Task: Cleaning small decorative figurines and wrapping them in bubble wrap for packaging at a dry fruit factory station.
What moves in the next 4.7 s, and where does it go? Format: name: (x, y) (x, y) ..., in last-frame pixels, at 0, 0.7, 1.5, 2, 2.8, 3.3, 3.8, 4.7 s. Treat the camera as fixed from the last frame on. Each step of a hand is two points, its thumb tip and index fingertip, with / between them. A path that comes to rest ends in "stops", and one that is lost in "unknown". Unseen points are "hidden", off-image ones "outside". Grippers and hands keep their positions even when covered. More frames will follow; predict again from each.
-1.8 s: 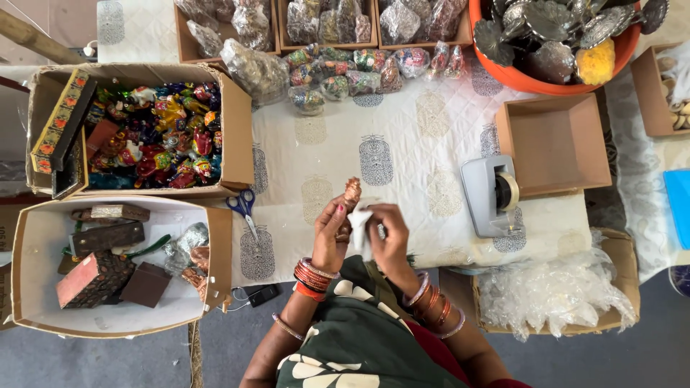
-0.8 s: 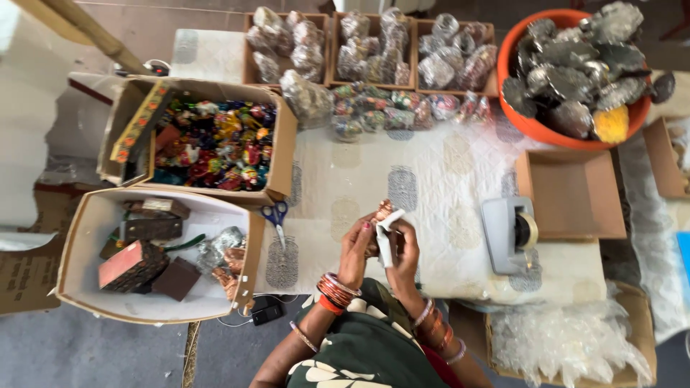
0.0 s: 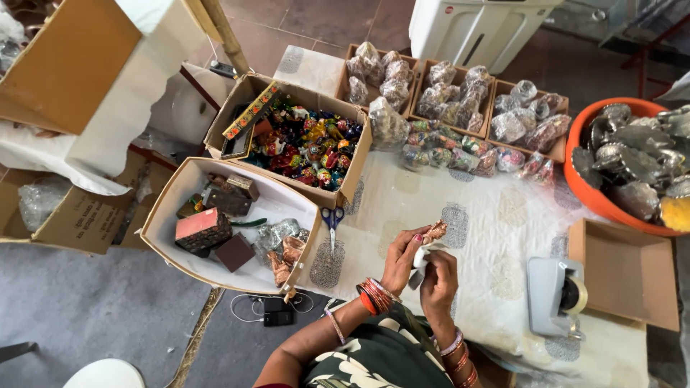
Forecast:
copper-colored figurine: (430, 235) (485, 252) (445, 230) (447, 224) (445, 231) (435, 235) (431, 234) (450, 241)
white cleaning cloth: (420, 261) (480, 280) (449, 258) (453, 251) (468, 243) (461, 239) (447, 251) (458, 283)
left hand: (420, 238)/(430, 229) (475, 254)/(483, 244) (446, 239)/(446, 227) (448, 234)/(450, 219) (456, 234)/(447, 218) (443, 229)/(445, 230) (433, 234)/(442, 232) (454, 240)/(453, 224)
right hand: (432, 266)/(427, 253) (488, 288)/(484, 279) (457, 265)/(458, 257) (461, 259)/(463, 251) (472, 255)/(473, 249) (469, 252)/(470, 242) (456, 260)/(458, 252) (467, 271)/(469, 255)

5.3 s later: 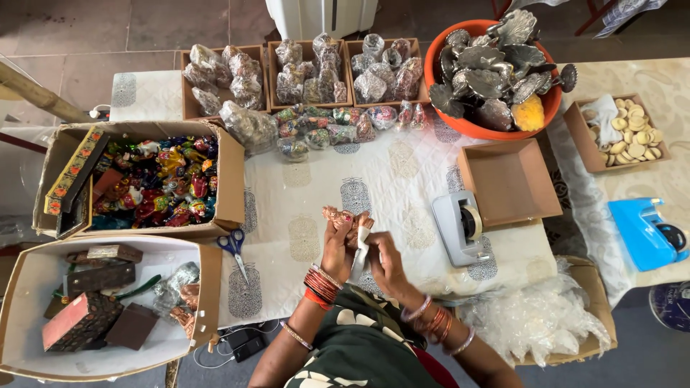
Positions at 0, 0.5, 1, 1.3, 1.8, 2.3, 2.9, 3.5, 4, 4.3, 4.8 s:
copper-colored figurine: (345, 223) (347, 212) (349, 214) (350, 211) (343, 214) (349, 232) (332, 215) (347, 221) (350, 229) (352, 234) (372, 237)
white cleaning cloth: (361, 248) (359, 239) (354, 247) (350, 246) (344, 249) (378, 233) (342, 239) (358, 230) (352, 230) (364, 218) (364, 202)
left hand: (349, 221)/(349, 218) (347, 219)/(356, 214) (355, 236)/(337, 221) (342, 219)/(354, 221) (335, 220)/(346, 219) (343, 220)/(351, 207) (327, 222)/(340, 214) (346, 221)/(354, 215) (341, 223)/(348, 214) (340, 222)/(344, 209) (360, 223)/(367, 217)
right hand: (371, 251)/(363, 242) (355, 249)/(353, 237) (354, 253)/(358, 242) (357, 248)/(361, 234) (347, 251)/(349, 243) (368, 231)/(367, 217) (348, 243)/(350, 232) (362, 230)/(359, 222) (357, 234)/(355, 221) (366, 215)/(356, 217) (377, 221)/(362, 221)

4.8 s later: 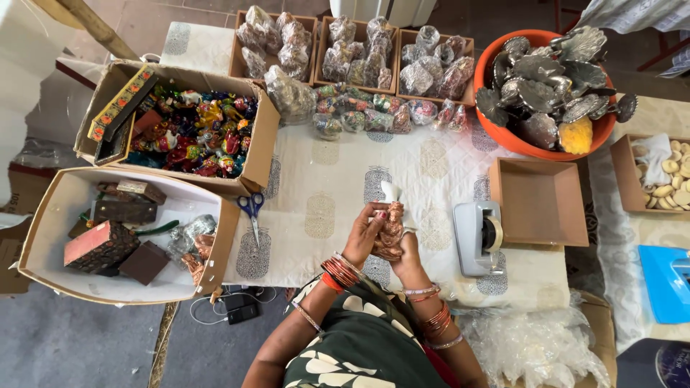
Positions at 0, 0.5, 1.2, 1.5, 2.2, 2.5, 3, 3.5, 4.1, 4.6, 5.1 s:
copper-colored figurine: (391, 231) (379, 226) (362, 211) (379, 227) (363, 217) (379, 232) (373, 235) (371, 220) (366, 232) (367, 235) (371, 201)
white cleaning cloth: (389, 194) (395, 224) (381, 227) (385, 203) (374, 222) (390, 209) (387, 205) (378, 194) (375, 200) (372, 199) (359, 210)
left hand: (383, 214)/(390, 209) (380, 218)/(380, 202) (363, 206)/(360, 191) (382, 222)/(377, 202) (356, 213)/(358, 212) (378, 226)/(376, 218) (369, 218)/(374, 216) (360, 216)/(370, 213) (364, 213)/(371, 212) (353, 211)/(372, 213) (344, 207)/(368, 213)
right hand: (398, 216)/(384, 213) (393, 223)/(392, 213) (378, 242)/(380, 242) (389, 226)/(389, 213) (372, 233)/(374, 225) (390, 228)/(392, 215) (391, 217)/(392, 209) (387, 211)/(386, 208) (383, 212)/(383, 212) (379, 213)/(379, 213) (372, 228)/(374, 222)

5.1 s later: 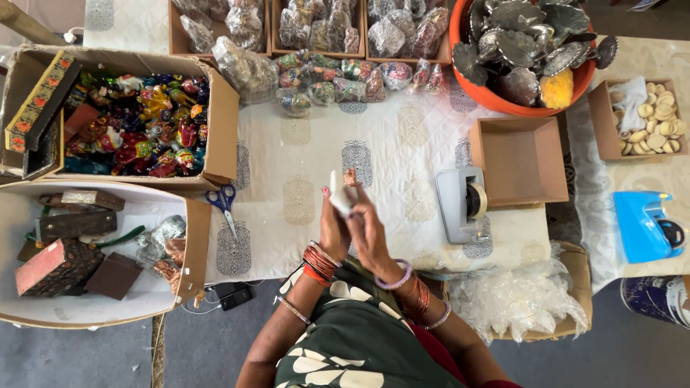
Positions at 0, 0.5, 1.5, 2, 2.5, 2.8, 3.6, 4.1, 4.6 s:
copper-colored figurine: (349, 181) (345, 190) (355, 216) (346, 188) (338, 187) (348, 211) (339, 196) (341, 194) (341, 201)
white cleaning cloth: (339, 194) (336, 212) (353, 186) (341, 205) (344, 205) (352, 184) (343, 225) (343, 216) (338, 208)
left hand: (322, 191)/(348, 193) (310, 191)/(342, 194) (345, 200)/(354, 197) (327, 196)/(340, 189) (323, 190)/(334, 194) (335, 195)/(347, 196) (326, 193)/(337, 198) (325, 196)/(340, 197) (324, 201)/(338, 189)
right hand: (354, 212)/(355, 205) (346, 233)/(351, 225) (370, 191)/(372, 183) (360, 218)/(349, 209) (356, 224)/(347, 214) (366, 198)/(361, 182) (355, 245)/(342, 230) (360, 238)/(344, 224) (366, 220)/(350, 213)

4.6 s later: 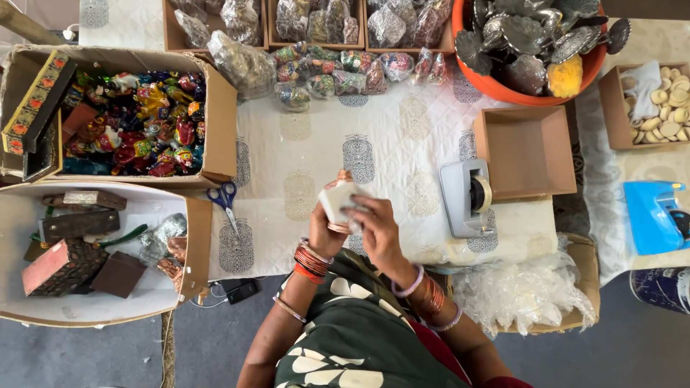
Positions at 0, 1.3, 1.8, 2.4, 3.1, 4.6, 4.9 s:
white cleaning cloth: (339, 202) (336, 205) (339, 207) (352, 198) (344, 204) (355, 206) (335, 208)
right hand: (367, 213)/(350, 206) (356, 217)/(342, 214) (356, 216)/(343, 211) (364, 209)/(353, 201) (361, 217)/(351, 209) (362, 224)/(346, 218) (343, 231)/(326, 219)

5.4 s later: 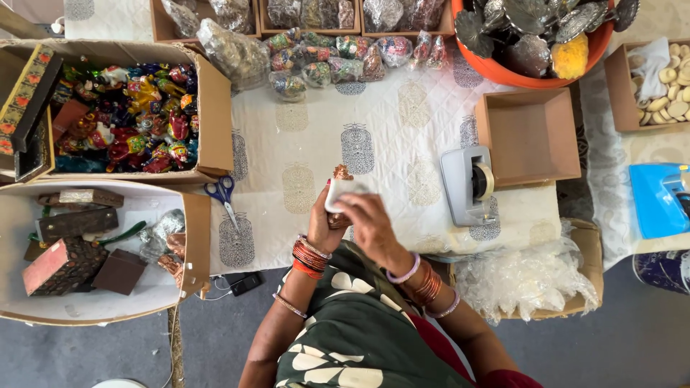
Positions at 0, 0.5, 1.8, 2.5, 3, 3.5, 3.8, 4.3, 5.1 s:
copper-colored figurine: (341, 188) (345, 213) (356, 209) (348, 189) (345, 182) (350, 183) (339, 185) stops
white cleaning cloth: (342, 194) (350, 190) (363, 172) (347, 197) (336, 201) (345, 205) (341, 210) (345, 213) (358, 206)
left hand: (327, 184)/(347, 185) (332, 187)/(348, 182) (342, 188)/(354, 190) (318, 185)/(349, 184) (309, 182)/(340, 183) (315, 182)/(345, 187) (308, 179)/(336, 182) (310, 181)/(333, 182) (331, 185)/(340, 180)
right hand: (349, 214)/(334, 208) (358, 204)/(344, 197) (371, 183)/(364, 169) (353, 221)/(339, 210) (350, 223)/(333, 214) (356, 226)/(339, 216) (354, 224)/(344, 215) (356, 226)/(343, 219) (370, 213)/(360, 205)

